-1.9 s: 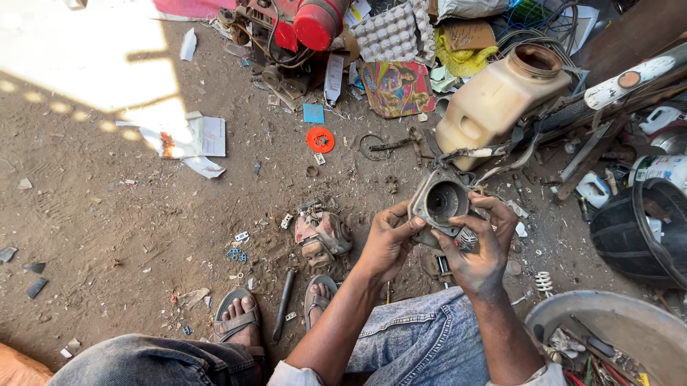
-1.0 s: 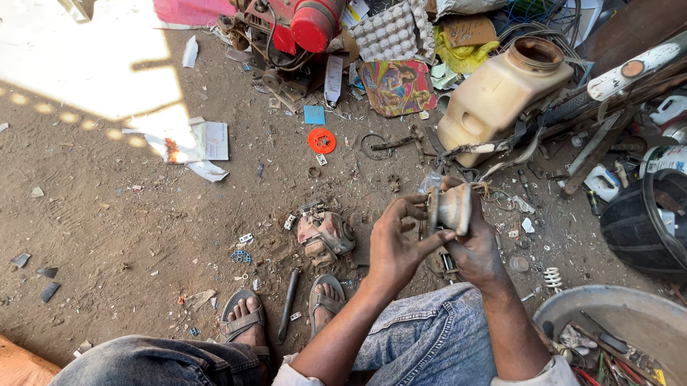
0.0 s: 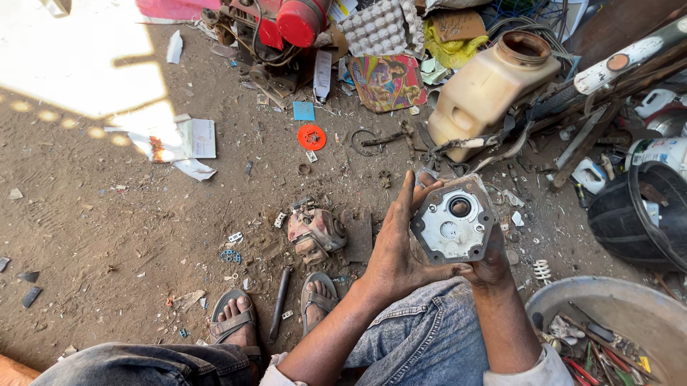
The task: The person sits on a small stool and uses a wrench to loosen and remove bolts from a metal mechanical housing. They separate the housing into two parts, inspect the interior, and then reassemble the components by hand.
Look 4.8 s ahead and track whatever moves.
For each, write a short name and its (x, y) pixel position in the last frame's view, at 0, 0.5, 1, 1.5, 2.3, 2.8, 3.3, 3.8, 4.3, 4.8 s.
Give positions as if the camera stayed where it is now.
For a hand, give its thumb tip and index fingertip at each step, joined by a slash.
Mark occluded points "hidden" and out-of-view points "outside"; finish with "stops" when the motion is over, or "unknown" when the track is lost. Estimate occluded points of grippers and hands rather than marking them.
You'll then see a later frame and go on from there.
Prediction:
grey metal flanged housing: (453, 222) (447, 214) (436, 207) (530, 271) hidden hidden hidden hidden hidden hidden
small engine with faded red cover: (315, 233) (315, 233) (315, 233) (315, 233) (315, 233) (315, 233) (315, 233) (311, 222) (306, 230) (329, 210)
left hand: (464, 276)/(403, 172) (459, 261)/(428, 183) (413, 219)/(420, 198) (308, 195)/(317, 185) (287, 166)/(280, 158) (325, 207)/(313, 196) (313, 240)/(270, 216) (303, 240)/(263, 226) (291, 246)/(265, 236) (296, 234)/(320, 211)
right hand: (487, 230)/(447, 183) (444, 239)/(447, 190) (423, 237)/(473, 181) (514, 283)/(571, 282) outside outside (518, 282)/(515, 271) (490, 297)/(478, 302) (457, 283)/(459, 270) (365, 278)/(409, 176)

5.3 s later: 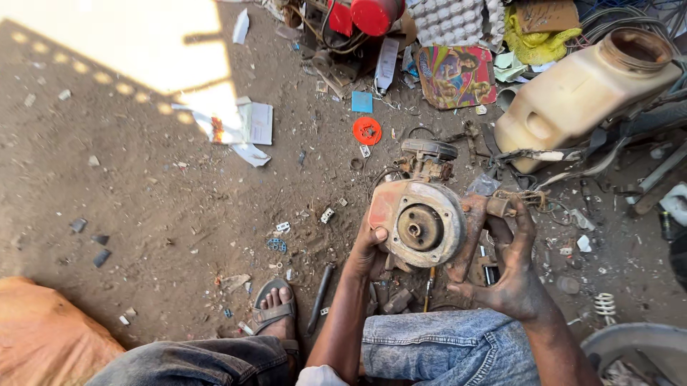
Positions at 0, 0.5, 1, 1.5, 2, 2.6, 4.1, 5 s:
small engine with faded red cover: (422, 212) (419, 211) (417, 215) (416, 212) (432, 212) (431, 220) (428, 221) (383, 224)
left hand: (383, 233)/(395, 194) (401, 244)/(374, 174) (396, 252)/(372, 174) (402, 256)/(371, 174) (416, 256)/(385, 174) (411, 260)/(387, 183) (414, 264)/(386, 182) (349, 240)/(319, 205)
right hand: (452, 289)/(518, 196) (465, 280)/(521, 190) (461, 275)/(526, 198) (459, 276)/(523, 203) (512, 238)/(513, 220) (510, 240)/(508, 225) (504, 243)/(503, 229) (494, 290)/(491, 288)

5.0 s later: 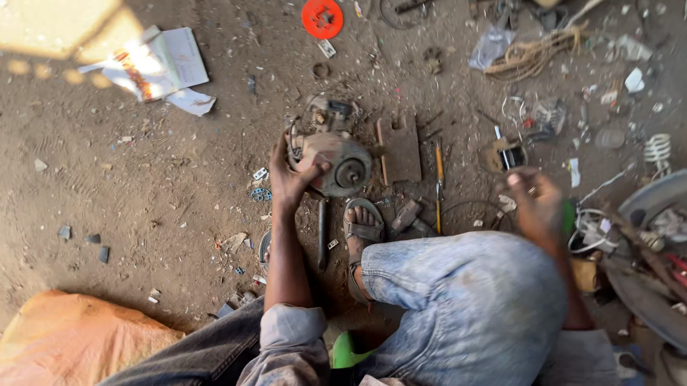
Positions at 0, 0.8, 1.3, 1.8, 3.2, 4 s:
small engine with faded red cover: (333, 157) (331, 154) (328, 147) (320, 152) (313, 153) (322, 158)
small sledge hammer: (411, 221) (419, 220) (405, 223) (449, 225) stops
small metal wrench: hidden hidden hidden hidden (335, 156) (379, 183)
left hand: (328, 168)/(288, 134) (331, 161)/(303, 122) (322, 150)/(305, 110) (307, 162)/(294, 117) (312, 164)/(289, 122) (312, 162)/(298, 131)
right hand: (513, 179)/(510, 176) (450, 240)/(457, 231) (429, 258)/(437, 247) (403, 230)/(398, 218) (338, 156)/(337, 155) (378, 189)/(378, 188)

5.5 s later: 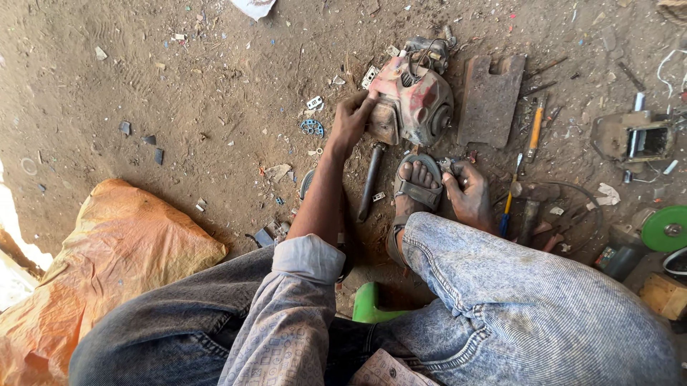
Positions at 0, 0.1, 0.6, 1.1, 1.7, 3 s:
small engine with faded red cover: (412, 99) (409, 97) (412, 102) (428, 96) (428, 99) (438, 95)
small metal wrench: (448, 166) (450, 167) (468, 185) (471, 191) hidden hidden
left hand: (375, 95)/(378, 93) (368, 97)/(376, 96) (375, 110)/(377, 99) (398, 103)/(395, 95) (400, 121)/(399, 99) (427, 128)/(418, 88)
right hand: (445, 177)/(446, 175) (450, 179)/(449, 179) (461, 189)/(462, 185) (467, 197)/(469, 194) (436, 165)/(470, 126) (457, 122)/(482, 68)

